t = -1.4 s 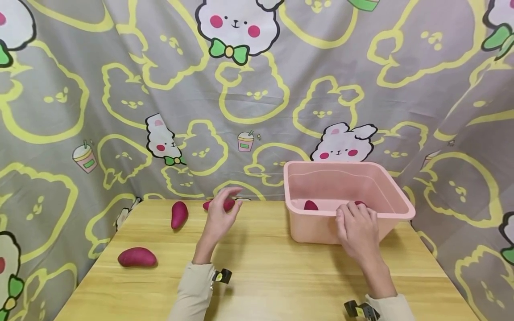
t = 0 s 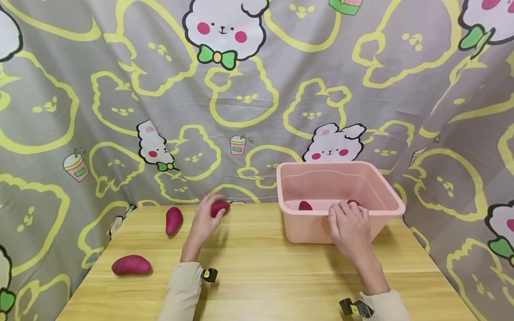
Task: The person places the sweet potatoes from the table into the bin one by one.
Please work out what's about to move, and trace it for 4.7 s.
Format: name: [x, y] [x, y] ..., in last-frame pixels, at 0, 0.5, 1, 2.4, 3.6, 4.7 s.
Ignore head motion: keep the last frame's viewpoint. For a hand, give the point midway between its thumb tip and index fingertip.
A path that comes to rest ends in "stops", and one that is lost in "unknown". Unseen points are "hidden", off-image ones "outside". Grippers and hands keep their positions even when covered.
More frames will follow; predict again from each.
purple sweet potato: [214, 209] [214, 209] [216, 209] [215, 209] [209, 207] [205, 202]
left hand: [224, 205] [223, 203] [220, 204] [216, 210] [209, 208] [205, 201]

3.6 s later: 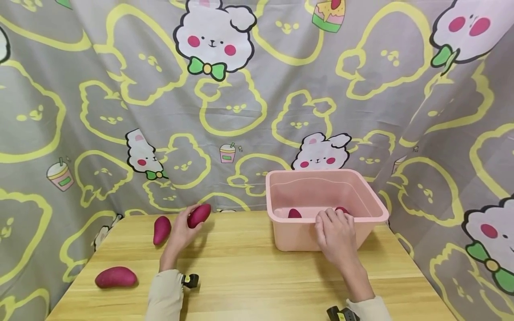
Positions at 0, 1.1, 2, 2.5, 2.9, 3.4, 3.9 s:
purple sweet potato: [198, 215] [194, 210] [200, 207] [201, 205] [205, 203] [212, 203] [217, 202]
left hand: [199, 216] [194, 209] [203, 205] [202, 204] [207, 203] [213, 203] [218, 203]

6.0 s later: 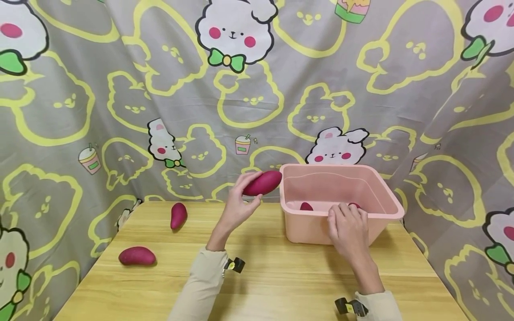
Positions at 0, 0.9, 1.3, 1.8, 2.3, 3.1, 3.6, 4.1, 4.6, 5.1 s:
purple sweet potato: [262, 184] [280, 185] [288, 188] [296, 191] [303, 194] [307, 208] stops
left hand: [262, 185] [281, 186] [288, 188] [296, 192] [302, 193] [291, 195] [267, 200] [241, 203] [223, 209] [205, 211]

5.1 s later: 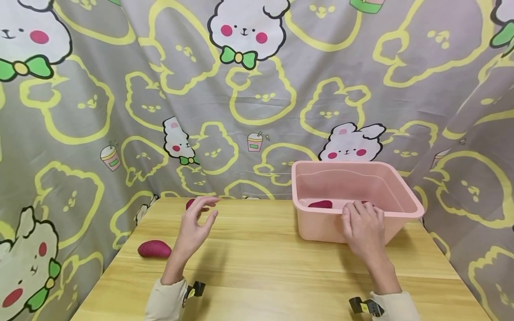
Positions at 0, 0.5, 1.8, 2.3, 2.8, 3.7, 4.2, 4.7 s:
left hand: [218, 207] [200, 207] [168, 220] [161, 229] [159, 242] [160, 250] [160, 249] [162, 246]

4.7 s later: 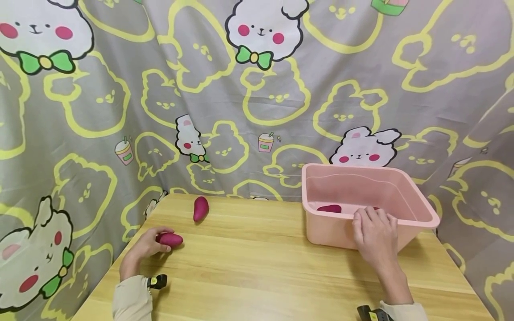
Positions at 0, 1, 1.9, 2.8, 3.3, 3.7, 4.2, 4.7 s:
purple sweet potato: [168, 239] [173, 227] [184, 207] [197, 199] [208, 195] [211, 194] [221, 191] [231, 191]
left hand: [170, 243] [177, 229] [187, 208] [201, 197] [212, 193] [213, 192] [223, 190] [232, 190]

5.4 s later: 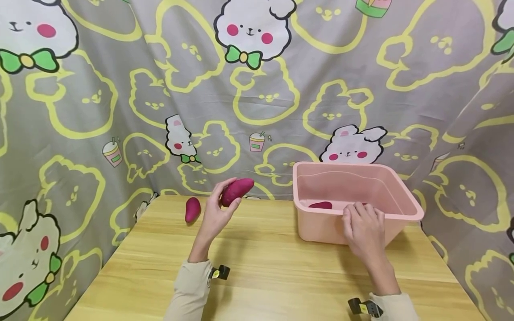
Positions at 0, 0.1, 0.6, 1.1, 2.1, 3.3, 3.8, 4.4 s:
purple sweet potato: [237, 191] [240, 191] [255, 189] [265, 186] [292, 183] [316, 189] [316, 195] [320, 204]
left hand: [238, 191] [242, 191] [257, 188] [266, 187] [290, 183] [314, 189] [316, 193] [317, 196]

